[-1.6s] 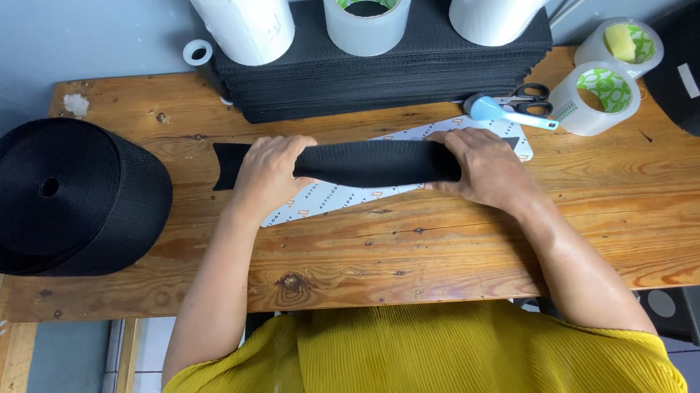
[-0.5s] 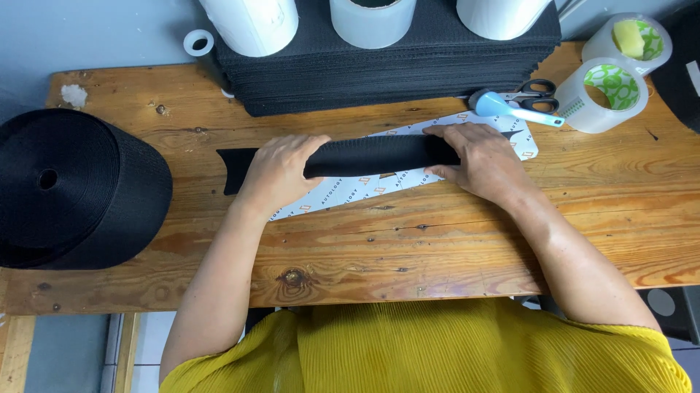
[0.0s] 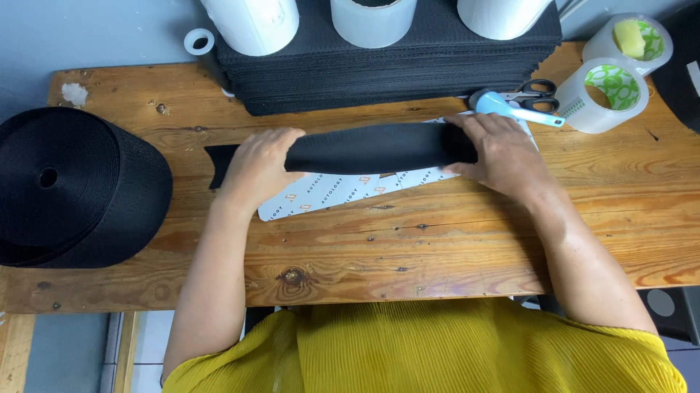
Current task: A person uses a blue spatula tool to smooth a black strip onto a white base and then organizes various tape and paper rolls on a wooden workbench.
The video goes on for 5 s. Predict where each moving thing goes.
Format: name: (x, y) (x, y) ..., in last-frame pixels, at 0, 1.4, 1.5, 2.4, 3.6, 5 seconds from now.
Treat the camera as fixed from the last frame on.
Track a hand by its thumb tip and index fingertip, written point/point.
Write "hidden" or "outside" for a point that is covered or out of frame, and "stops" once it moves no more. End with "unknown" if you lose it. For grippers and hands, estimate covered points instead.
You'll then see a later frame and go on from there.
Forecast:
black fabric strip: (370, 150) (379, 147) (379, 148) (380, 153) (377, 145) (393, 165)
left hand: (304, 174)/(305, 133) (304, 170)/(301, 138) (308, 171)/(303, 141) (319, 172)/(320, 142) (292, 166)/(286, 147) (267, 148)/(251, 103)
right hand: (453, 172)/(449, 118) (477, 156)/(475, 124) (473, 165)/(470, 118) (453, 162)/(451, 134) (470, 150)/(469, 127) (510, 111)/(522, 81)

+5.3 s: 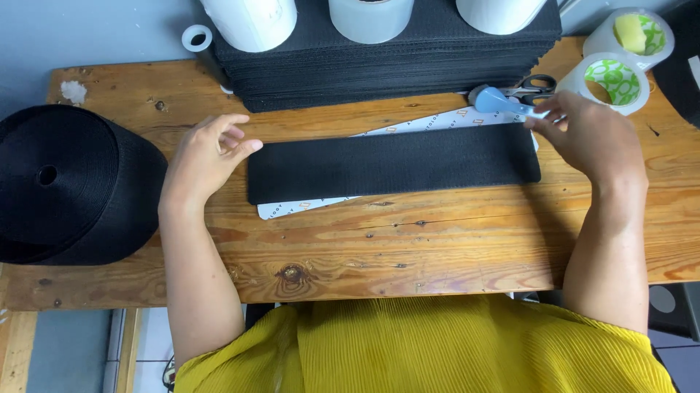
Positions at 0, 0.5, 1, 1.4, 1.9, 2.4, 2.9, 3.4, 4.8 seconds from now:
black fabric strip: (394, 163) (394, 164) (385, 154) (388, 133) (391, 128) (390, 129) (380, 130) (374, 147) (377, 139)
left hand: (259, 144)/(249, 122) (272, 177)/(268, 145) (257, 152)/(248, 135) (245, 133)/(238, 127) (229, 120)/(221, 111) (237, 129)/(229, 115) (234, 129)/(221, 127) (239, 135)/(228, 129) (298, 152)/(300, 145)
right hand: (529, 123)/(541, 114) (508, 159)/(520, 122) (528, 134)/(534, 120) (541, 109)/(550, 102) (545, 99)/(552, 92) (537, 105)/(539, 100) (528, 113)/(529, 101) (477, 142)/(478, 120) (471, 137)/(469, 112)

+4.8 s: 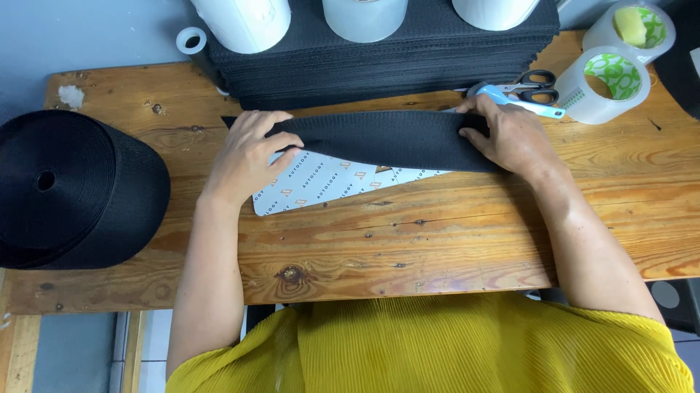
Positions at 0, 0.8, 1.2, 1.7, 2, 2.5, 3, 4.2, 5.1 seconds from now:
black fabric strip: (374, 138) (369, 134) (372, 133) (369, 138) (369, 140) (372, 131) (380, 177) (380, 177) (376, 153)
left hand: (295, 152)/(298, 145) (286, 134)/(284, 133) (302, 174)/(300, 145) (291, 159)/(291, 132) (292, 158)/(288, 136) (295, 166)/(283, 125) (301, 167)/(287, 107) (267, 143)/(260, 124) (264, 155)/(266, 152)
right hand: (470, 133)/(467, 108) (451, 164)/(450, 139) (469, 126)/(469, 128) (464, 129)/(463, 132) (466, 128)/(465, 131) (466, 134)/(466, 120) (471, 138)/(476, 84) (509, 93)/(514, 90) (492, 110)/(489, 98)

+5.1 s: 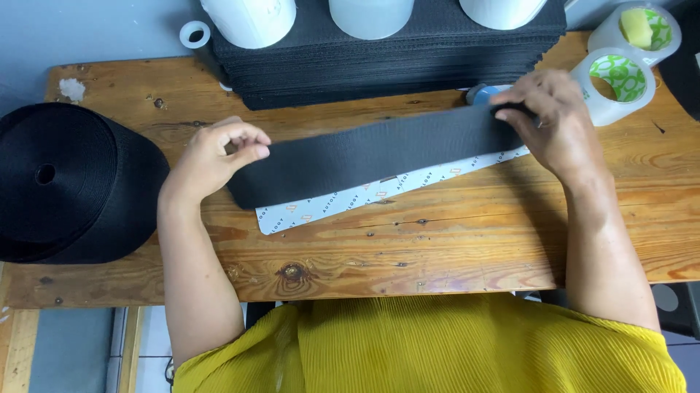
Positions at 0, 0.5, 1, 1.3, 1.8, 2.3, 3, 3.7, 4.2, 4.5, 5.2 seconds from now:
black fabric strip: (381, 152) (375, 167) (372, 154) (372, 156) (376, 155) (377, 144) (377, 148) (377, 154) (369, 152) (365, 147) (364, 146)
white printed base sheet: (392, 183) (392, 183) (377, 189) (377, 190) (377, 189) (369, 177) (348, 181) (355, 188) (377, 181) (372, 176) (373, 175)
left hand: (267, 152)/(269, 149) (305, 196)/(304, 146) (301, 201)/(313, 147) (298, 202)/(309, 145) (285, 201)/(296, 136) (268, 193)/(253, 118) (248, 196)/(231, 121) (289, 198)/(272, 109) (314, 200)/(306, 128) (341, 186)/(338, 126) (342, 178)/(335, 126)
right hand: (497, 110)/(494, 98) (444, 190)/(436, 137) (441, 179)/(433, 142) (436, 187)/(436, 144) (451, 183)/(440, 138) (450, 179)/(437, 134) (458, 173)/(442, 133) (469, 175)/(447, 143) (454, 176)/(434, 149) (442, 177)/(423, 144) (520, 128)/(506, 123)

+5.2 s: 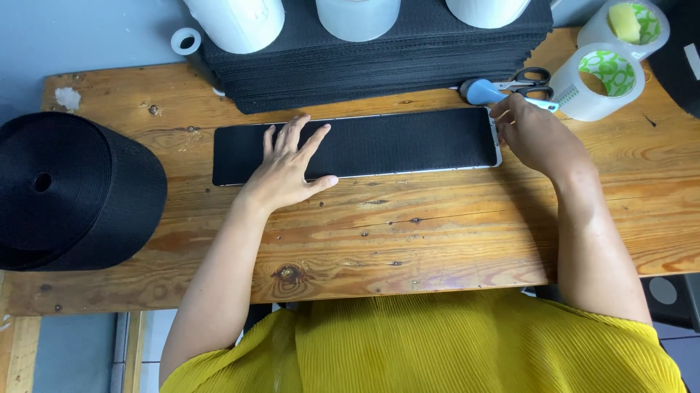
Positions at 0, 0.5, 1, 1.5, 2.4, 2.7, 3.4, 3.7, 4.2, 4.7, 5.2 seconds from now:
white printed base sheet: (366, 174) (365, 175) (362, 176) (362, 176) (362, 176) (362, 176) (361, 187) (362, 189) (357, 195) stops
left hand: (335, 178)/(327, 126) (339, 179)/(332, 125) (340, 179)/(332, 126) (341, 180)/(332, 130) (341, 181)/(332, 131) (340, 181)/(332, 132) (342, 190)/(339, 151) (342, 189)/(338, 154) (378, 206)/(384, 155) (375, 205)/(384, 161) (375, 204)/(384, 161)
right hand: (511, 123)/(497, 119) (510, 124)/(496, 119) (480, 114)/(481, 106) (395, 203)/(396, 144) (418, 168)/(414, 141) (419, 172)/(410, 149) (425, 178)/(422, 159) (424, 188)/(420, 160) (425, 184)/(420, 159) (396, 213)/(395, 154) (473, 151)/(475, 143)

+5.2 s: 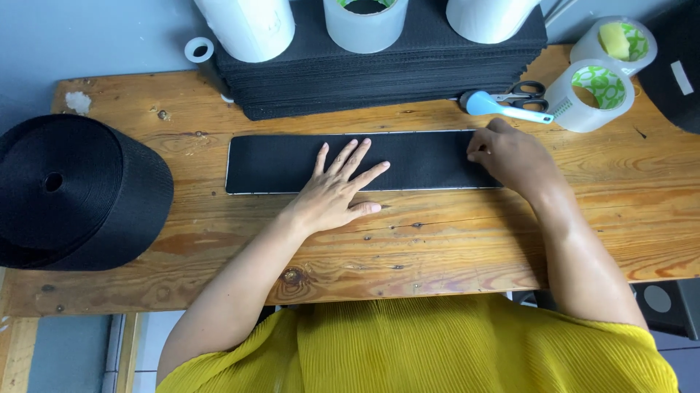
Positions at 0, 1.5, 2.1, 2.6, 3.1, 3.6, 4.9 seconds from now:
black fabric strip: (366, 160) (367, 161) (366, 162) (366, 162) (390, 173) (389, 173) (392, 168)
blue spatula tool: (502, 109) (502, 109) (502, 109) (500, 108) (373, 159) (353, 113) (352, 115)
left hand: (379, 208)/(388, 166) (253, 151)/(262, 126) (269, 177)/(268, 139) (274, 179)/(271, 138) (297, 186)/(294, 148) stops
right hand: (473, 158)/(476, 150) (401, 192)/(389, 155) (410, 177)/(399, 148) (505, 120)/(502, 97) (372, 164)/(354, 151) (353, 122)/(359, 118) (354, 125)/(349, 123)

